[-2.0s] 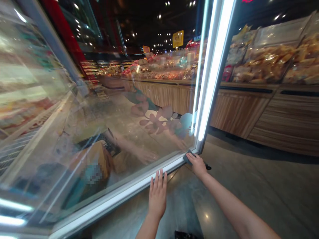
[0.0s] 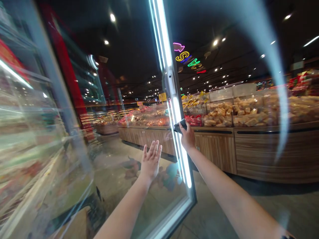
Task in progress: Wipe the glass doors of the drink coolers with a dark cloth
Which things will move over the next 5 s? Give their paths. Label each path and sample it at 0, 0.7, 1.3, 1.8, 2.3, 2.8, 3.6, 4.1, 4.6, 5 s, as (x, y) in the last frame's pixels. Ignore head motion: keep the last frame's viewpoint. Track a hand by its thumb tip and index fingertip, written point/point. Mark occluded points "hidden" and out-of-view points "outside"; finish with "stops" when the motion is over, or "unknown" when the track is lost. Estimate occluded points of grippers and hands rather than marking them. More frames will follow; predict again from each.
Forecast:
dark cloth: (180, 127) (177, 114) (174, 97) (166, 73) (159, 37) (157, 16) outside outside outside outside
glass cooler door with silver frame: (110, 113) (109, 100) (104, 85) (86, 56) (63, 15) outside outside outside hidden hidden
left hand: (157, 159)/(162, 146) (157, 142)/(162, 129) (153, 110)/(159, 99) (142, 77)/(149, 65) (144, 48)/(149, 36) (147, 42)/(149, 28) (154, 25)/(148, 10) (159, 14)/outside outside outside
right hand: (184, 134)/(179, 125) (181, 122)/(176, 110) (177, 105)/(173, 93) (170, 77)/(166, 66) (166, 44)/(157, 31) (163, 24)/(154, 9) outside outside outside outside

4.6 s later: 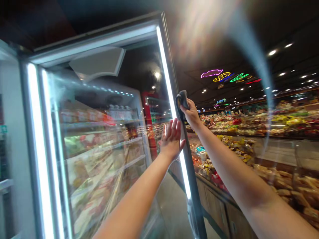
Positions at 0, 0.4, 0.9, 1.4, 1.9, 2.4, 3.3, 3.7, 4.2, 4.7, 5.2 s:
dark cloth: (182, 101) (182, 111) (127, 18) hidden hidden hidden hidden hidden hidden hidden hidden
glass cooler door with silver frame: (117, 206) (112, 238) outside outside outside outside hidden hidden hidden hidden hidden
left hand: (184, 141)/(180, 123) (187, 149)/(177, 121) (159, 165)/(132, 102) unknown
right hand: (180, 108)/(179, 102) (182, 113)/(178, 99) (140, 36)/outside unknown

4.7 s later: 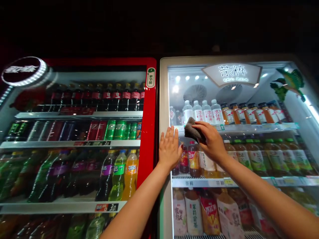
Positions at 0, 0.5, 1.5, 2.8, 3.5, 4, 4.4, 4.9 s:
dark cloth: (193, 130) (184, 103) (171, 99) (221, 100) (227, 92) (244, 91) (246, 97) (254, 97)
left hand: (181, 144)/(178, 128) (183, 133)/(176, 121) (184, 134)/(178, 122) (209, 132)/(207, 117) (218, 130)/(217, 116) (238, 129)/(236, 115) (257, 129)/(253, 114) (266, 130)/(261, 116)
right hand: (201, 137)/(191, 127) (191, 108)/(182, 101) (173, 104)/(166, 97) (215, 107)/(213, 97) (230, 102)/(223, 92) (245, 100)/(240, 91) (249, 105)/(242, 96) (257, 106)/(250, 96)

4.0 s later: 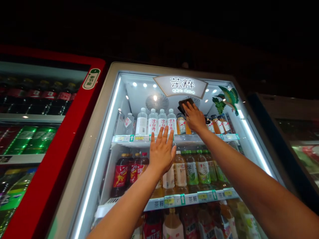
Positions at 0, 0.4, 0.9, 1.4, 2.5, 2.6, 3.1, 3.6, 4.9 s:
dark cloth: (186, 106) (189, 112) (195, 113) (210, 112) (240, 113) (245, 118) (249, 118) (258, 123) (245, 124)
left hand: (175, 146)/(174, 130) (192, 146)/(189, 130) (202, 147)/(198, 132) (210, 146)/(206, 131) (214, 144)/(209, 129) (220, 146)/(216, 129) (241, 151)/(241, 134) (242, 150)/(246, 134) (232, 159)/(231, 142)
right hand: (187, 115)/(184, 106) (191, 121)/(186, 111) (197, 121)/(193, 112) (211, 121)/(206, 111) (238, 119)/(235, 110) (242, 124)/(239, 115) (248, 124)/(243, 114) (260, 129)/(254, 120) (244, 131)/(238, 122)

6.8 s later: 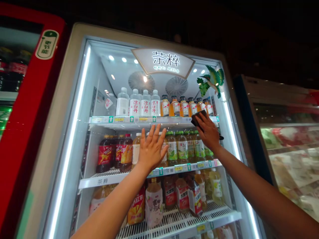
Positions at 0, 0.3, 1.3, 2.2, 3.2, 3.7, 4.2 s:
dark cloth: (199, 119) (178, 120) (158, 114) (152, 116) (116, 122) (112, 124) (101, 124)
left hand: (167, 146)/(166, 129) (154, 147)/(154, 129) (139, 151)/(136, 133) (121, 153)/(117, 134) (106, 154)/(105, 136) (102, 156)/(98, 138) (91, 162)/(90, 144)
right hand: (196, 126)/(193, 116) (178, 129)/(173, 119) (157, 125)/(154, 113) (149, 127)/(146, 115) (117, 130)/(111, 124) (116, 134)/(106, 124) (103, 138)/(92, 126)

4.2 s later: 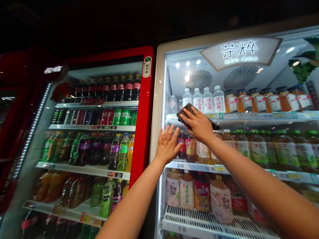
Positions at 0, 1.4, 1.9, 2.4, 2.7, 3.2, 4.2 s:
dark cloth: (186, 114) (177, 115) (169, 114) (163, 122) (162, 142) (161, 147) (183, 139)
left hand: (181, 143)/(179, 129) (161, 162)/(162, 146) (159, 162)/(159, 146) (156, 167)/(156, 150) (156, 170)/(155, 153) (155, 174)/(154, 155) (168, 164)/(165, 145)
right hand: (188, 125)/(181, 116) (175, 125)/(170, 114) (170, 124)/(163, 115) (164, 133)/(158, 124) (166, 149)/(156, 142) (165, 155)/(154, 147) (185, 150)/(176, 138)

